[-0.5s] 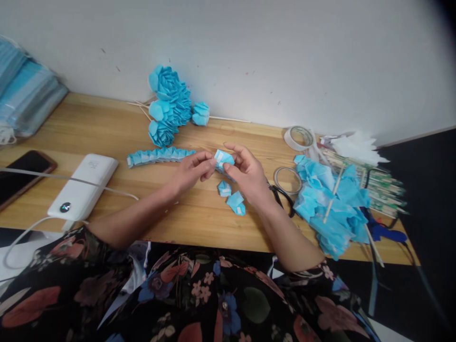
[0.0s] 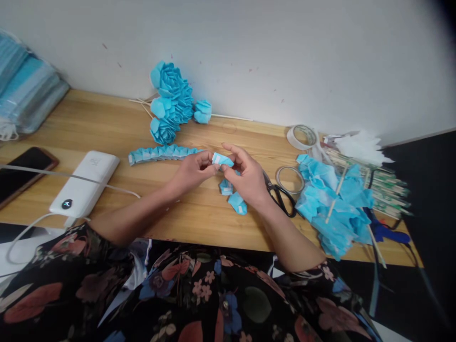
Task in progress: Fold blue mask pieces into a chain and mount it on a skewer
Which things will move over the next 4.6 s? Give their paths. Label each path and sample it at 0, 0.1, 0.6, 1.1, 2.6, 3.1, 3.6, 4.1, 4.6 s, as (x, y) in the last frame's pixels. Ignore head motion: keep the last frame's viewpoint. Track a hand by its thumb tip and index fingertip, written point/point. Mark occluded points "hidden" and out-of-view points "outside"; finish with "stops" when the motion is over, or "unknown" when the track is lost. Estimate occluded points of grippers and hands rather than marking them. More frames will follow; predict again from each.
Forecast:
folded blue mask petal: (222, 160) (223, 160) (221, 156) (217, 156) (200, 133) (192, 149) (203, 151) (208, 157) (210, 157)
small white tape backing strip: hidden hidden hidden hidden (195, 187) (202, 206) stops
left hand: (221, 168)/(219, 167) (221, 168)/(219, 167) (220, 164)/(215, 164) (220, 163)/(209, 167) (201, 144)/(191, 152) (192, 156)/(184, 164) (191, 160)/(186, 167) (194, 142)/(194, 157) (187, 160)/(189, 165)
right hand: (223, 167)/(220, 146) (223, 167)/(220, 145) (230, 160)/(228, 146) (224, 163)/(220, 166) (200, 185)/(199, 192) (205, 159)/(202, 158) (213, 152)/(216, 159) (217, 156)/(218, 164) (219, 158)/(219, 165)

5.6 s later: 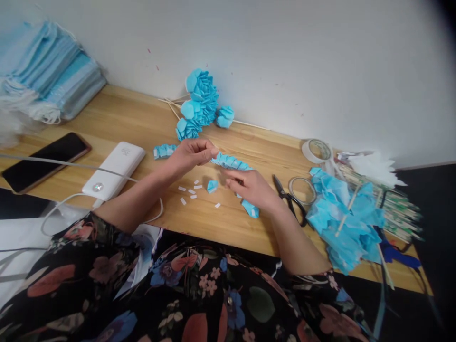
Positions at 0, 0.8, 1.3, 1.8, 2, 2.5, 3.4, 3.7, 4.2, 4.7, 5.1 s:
folded blue mask petal: (212, 186) (212, 186) (212, 186) (212, 186) (212, 186) (212, 186) (212, 186) (208, 183) (216, 168) (230, 156) (239, 150)
small white tape backing strip: hidden hidden hidden hidden hidden hidden hidden hidden hidden (229, 163) (236, 155)
left hand: (220, 152)/(210, 160) (225, 165)/(213, 170) (215, 163)/(211, 167) (212, 158)/(210, 160) (213, 157)/(211, 160) (217, 175)/(216, 173) (188, 196)/(178, 202) (184, 201)/(193, 189) (194, 181)/(198, 172) (226, 161)/(219, 167) (223, 156)/(218, 162)
right hand: (227, 182)/(219, 181) (231, 165)/(231, 172) (203, 202)/(200, 204) (224, 178)/(219, 181) (224, 178)/(221, 183) (225, 172)/(226, 181) (212, 193)/(206, 193) (214, 174)/(211, 179) (221, 166)/(221, 168) (236, 152)/(236, 155) (249, 148)/(242, 147)

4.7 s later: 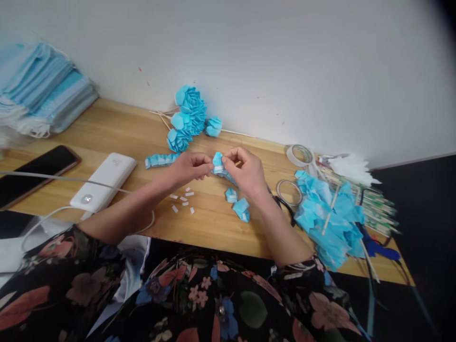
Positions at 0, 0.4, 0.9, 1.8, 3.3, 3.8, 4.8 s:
folded blue mask petal: (218, 162) (227, 157) (217, 166) (215, 160) (213, 162) (211, 158) (214, 161)
small white tape backing strip: (218, 169) (225, 162) (216, 172) (214, 167) hidden (213, 163) hidden
right hand: (224, 159)/(224, 161) (235, 154)/(229, 154) (222, 163)/(222, 156) (218, 166)/(218, 153) (217, 171)/(215, 175) (222, 168)/(215, 167) (217, 170)/(217, 175)

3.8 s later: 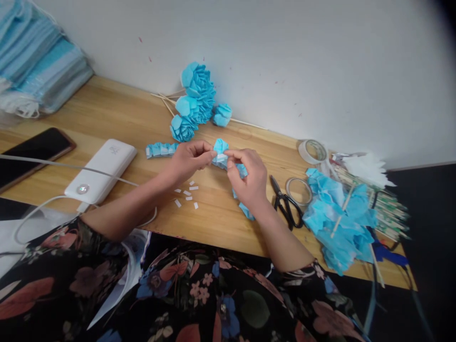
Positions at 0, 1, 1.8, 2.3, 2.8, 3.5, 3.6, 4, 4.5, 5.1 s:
folded blue mask petal: (220, 150) (222, 154) (213, 139) (218, 147) (229, 166) (259, 161) (261, 162) (296, 162) (307, 182) (287, 164)
chain of folded blue petals: (166, 149) (166, 149) (166, 149) (166, 149) (166, 149) (166, 149) (166, 149) (166, 149) (192, 149) (215, 159)
small white tape backing strip: (222, 157) hidden (222, 158) (197, 195) stops
left hand: (217, 154)/(210, 160) (220, 161)/(215, 165) (207, 144)/(201, 150) (213, 152)/(206, 156) (225, 170)/(218, 172) (253, 165)/(244, 166) (256, 166)/(246, 167) (256, 157)/(249, 160) (250, 172)/(251, 175) (253, 149)/(252, 150)
right hand: (232, 162)/(224, 161) (225, 165)/(225, 170) (229, 164)/(226, 169) (214, 180)/(210, 182) (239, 166)/(235, 170) (276, 161)/(268, 170) (275, 164)/(268, 172) (308, 165)/(300, 168) (318, 186)/(313, 190) (297, 167)/(290, 171)

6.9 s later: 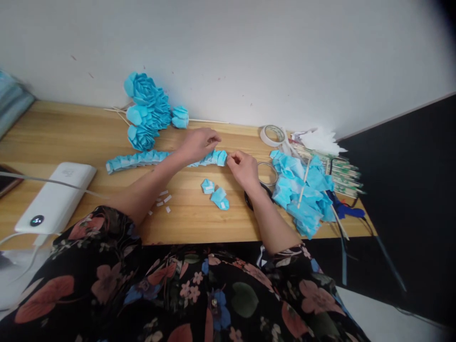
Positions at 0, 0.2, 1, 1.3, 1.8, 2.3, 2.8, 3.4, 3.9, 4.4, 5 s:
left hand: (215, 143)/(219, 144) (219, 155)/(218, 154) (213, 170)/(216, 172) (213, 171)/(216, 172) (213, 170)/(210, 174) (212, 166)/(210, 171) (210, 165)/(210, 168) (211, 167)/(213, 170) (211, 167)/(210, 172) stops
right hand: (230, 158)/(226, 162) (229, 158)/(226, 162) (233, 162)/(231, 166) (233, 162)/(232, 168) (239, 157)/(232, 147) (233, 162)/(223, 147) (233, 161)/(222, 142) (230, 163)/(219, 148) (238, 161)/(228, 145) (238, 160)/(229, 144) (305, 178)/(306, 166)

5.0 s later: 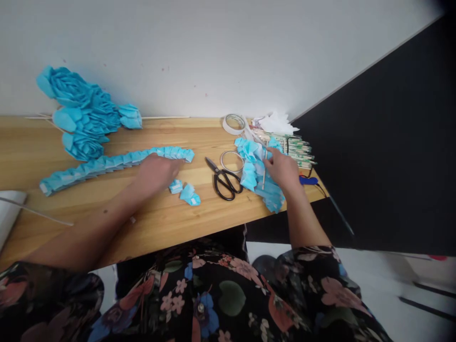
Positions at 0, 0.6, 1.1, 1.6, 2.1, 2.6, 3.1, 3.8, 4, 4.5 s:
wooden skewer: (265, 168) (242, 137) (210, 145) (208, 148) (210, 148) (209, 147) (210, 148) (210, 145) (209, 147) (212, 143)
left hand: (174, 167)/(177, 167) (175, 166)/(178, 169) (176, 168)/(181, 172) (177, 169)/(182, 172) (181, 149)/(177, 159) (185, 151)/(180, 157) (187, 150)/(182, 158) (190, 152)/(183, 164) (184, 164)/(182, 171) (176, 169)/(182, 173)
right hand: (267, 160)/(268, 149) (247, 142)/(237, 138) (220, 144)/(206, 146) (220, 144)/(205, 148) (219, 145)/(206, 149) (217, 143)/(205, 149) (216, 144)/(205, 149) (217, 142)/(206, 145) (216, 144)/(204, 148) (221, 139)/(209, 141)

